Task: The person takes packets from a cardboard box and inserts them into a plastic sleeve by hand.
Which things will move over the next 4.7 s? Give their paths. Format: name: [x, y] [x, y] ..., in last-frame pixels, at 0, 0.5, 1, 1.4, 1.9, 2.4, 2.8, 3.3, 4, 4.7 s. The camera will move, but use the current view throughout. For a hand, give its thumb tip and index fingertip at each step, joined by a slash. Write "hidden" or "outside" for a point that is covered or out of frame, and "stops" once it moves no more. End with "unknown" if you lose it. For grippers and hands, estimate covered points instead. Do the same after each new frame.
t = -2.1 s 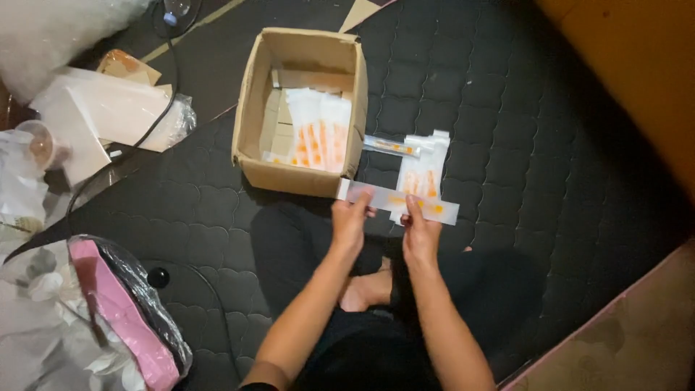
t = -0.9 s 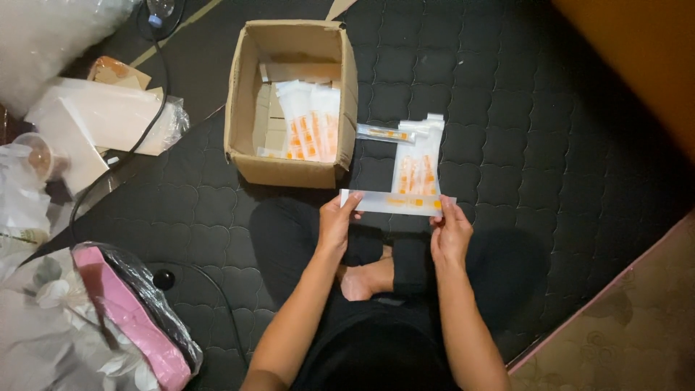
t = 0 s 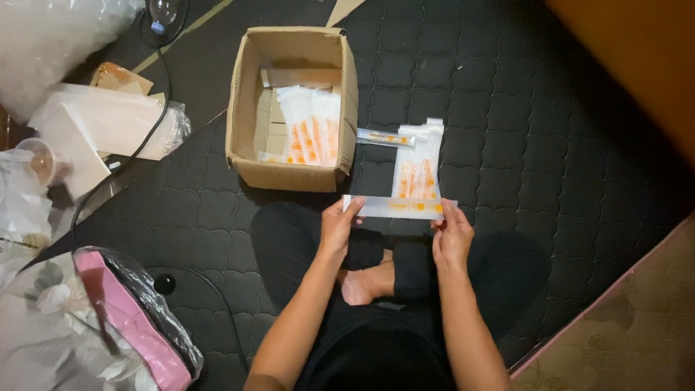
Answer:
translucent plastic sleeve with orange print: [400, 207] [413, 235] [400, 239] [395, 219] [395, 218] [394, 217] [395, 217] [396, 215] [417, 210] [406, 217]
left hand: [362, 199]/[363, 201] [390, 273]/[393, 264] [398, 204]/[400, 202] [395, 168]/[395, 170] [395, 166]/[395, 167] [396, 165]/[396, 167] [396, 165]/[398, 169] [397, 163]/[398, 166] [366, 192]/[366, 189] [366, 214]/[367, 214]
right hand: [445, 203]/[444, 203] [429, 193]/[420, 194] [395, 209]/[385, 214] [389, 238]/[382, 239] [390, 247]/[381, 248] [389, 247]/[380, 247] [390, 247]/[379, 262] [391, 244]/[379, 258] [444, 228]/[441, 230] [408, 211]/[406, 216]

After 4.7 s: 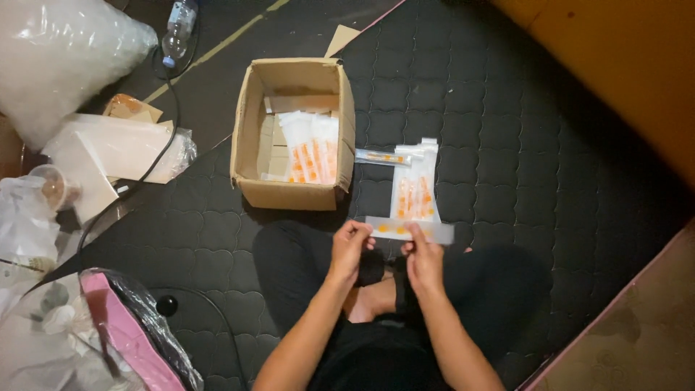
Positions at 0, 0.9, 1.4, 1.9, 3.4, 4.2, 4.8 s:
translucent plastic sleeve with orange print: [408, 230] [405, 220] [404, 220] [403, 220] [396, 224] [397, 223] [395, 217]
left hand: [370, 228]/[370, 228] [353, 216]/[352, 218] [352, 217]/[351, 218] [352, 216]/[351, 217] [396, 178]/[390, 188] [397, 176]/[391, 187] [395, 170]/[388, 181]
right hand: [410, 224]/[409, 229] [435, 218]/[431, 217] [434, 219]/[430, 218] [433, 218]/[429, 218] [390, 251]/[385, 259] [394, 257]/[387, 264] [398, 259]/[386, 262]

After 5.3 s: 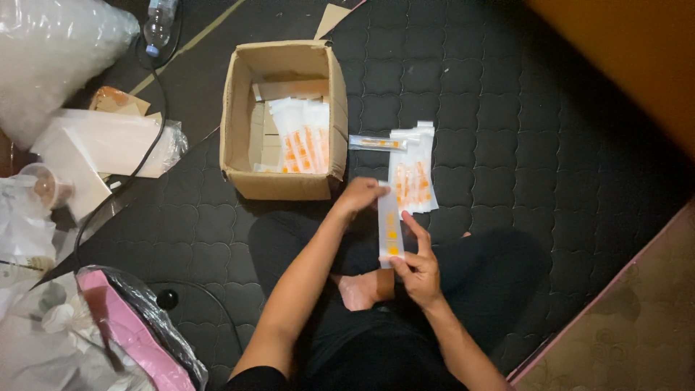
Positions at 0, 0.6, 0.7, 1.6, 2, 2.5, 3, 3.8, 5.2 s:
translucent plastic sleeve with orange print: [390, 224] [396, 224] [394, 224] [385, 204] [386, 205] [389, 205] [395, 201] [411, 224] [400, 210]
left hand: [389, 189]/[385, 197] [377, 197]/[384, 201] [382, 190]/[390, 190] [384, 148]/[380, 157] [385, 149]/[382, 158] [389, 150]/[387, 158] [391, 147]/[388, 153] [391, 223]/[392, 223] [342, 205]/[342, 209]
right hand: [390, 257]/[382, 254] [405, 201]/[385, 199] [399, 200]/[381, 201] [392, 246]/[375, 247] [393, 244]/[377, 246] [393, 245]/[377, 247] [407, 240]/[392, 243] [393, 213]/[385, 219] [430, 203]/[425, 202]

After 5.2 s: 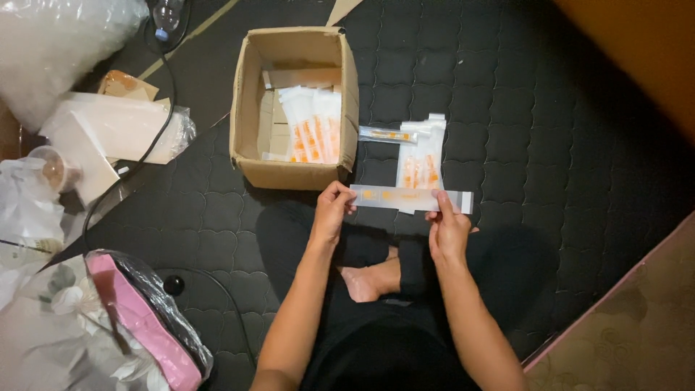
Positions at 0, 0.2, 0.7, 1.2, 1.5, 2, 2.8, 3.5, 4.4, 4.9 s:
translucent plastic sleeve with orange print: [410, 199] [410, 198] [411, 198] [429, 214] [403, 222] [399, 205] [402, 195] [403, 196] [411, 201] [429, 231]
left hand: [353, 192]/[352, 196] [352, 193]/[352, 197] [354, 195]/[353, 198] [392, 257]/[395, 254] [385, 219]/[388, 204] [402, 159]/[392, 172] [408, 152]/[399, 159] [408, 154]/[400, 159] [383, 169]/[378, 173] [390, 222]/[388, 227]
right hand: [441, 193]/[435, 192] [439, 193]/[434, 192] [439, 191]/[434, 190] [447, 181]/[438, 184] [394, 209]/[396, 213] [387, 207]/[388, 221] [393, 230]/[382, 236] [394, 230]/[384, 237] [432, 230]/[423, 231] [390, 215]/[394, 216]

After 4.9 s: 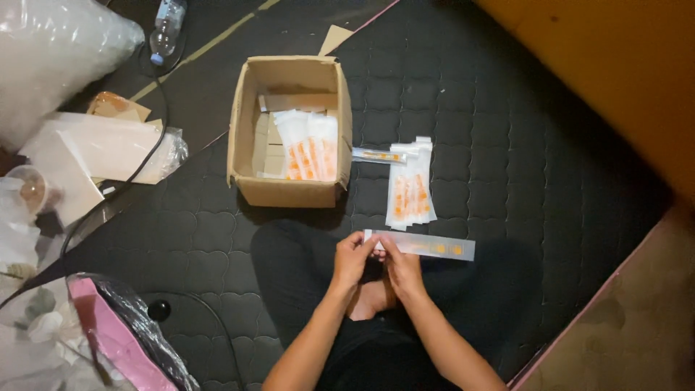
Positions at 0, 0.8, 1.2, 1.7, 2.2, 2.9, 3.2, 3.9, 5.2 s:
translucent plastic sleeve with orange print: [419, 245] [379, 229] [383, 229] [384, 230] [384, 230] [400, 243] [398, 237] [390, 240] [411, 238]
left hand: [381, 238]/[380, 243] [340, 222]/[340, 228] [346, 226]/[341, 235] [349, 231]/[345, 240] [345, 232]/[342, 239] [398, 224]/[397, 225] [400, 204]/[397, 206] [392, 180]/[387, 189] [415, 278]/[410, 273]
right hand: [382, 231]/[386, 232] [424, 228]/[421, 227] [428, 226]/[425, 223] [429, 225]/[425, 222] [430, 221]/[428, 219] [392, 231]/[393, 231] [399, 237]/[397, 237] [394, 270]/[390, 276] [425, 214]/[404, 219]

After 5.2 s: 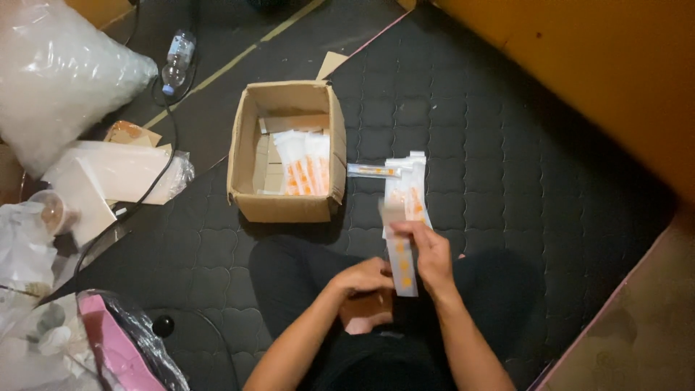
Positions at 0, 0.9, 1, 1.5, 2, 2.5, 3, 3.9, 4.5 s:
translucent plastic sleeve with orange print: [400, 247] [388, 216] [386, 209] [388, 211] [390, 212] [395, 222] [402, 209] [399, 217] [413, 208]
left hand: [409, 287]/[405, 283] [391, 179]/[385, 190] [388, 173]/[384, 182] [391, 177]/[386, 182] [394, 176]/[390, 182] [402, 188]/[398, 192] [367, 185]/[370, 176] [374, 181]/[373, 180] [286, 136]/[279, 128]
right hand: [412, 222]/[393, 228] [397, 229]/[382, 229] [398, 239]/[384, 239] [401, 258]/[386, 261] [401, 258]/[386, 260] [398, 232]/[399, 228] [401, 215]/[404, 210] [403, 220]/[410, 220] [429, 211]/[434, 214]

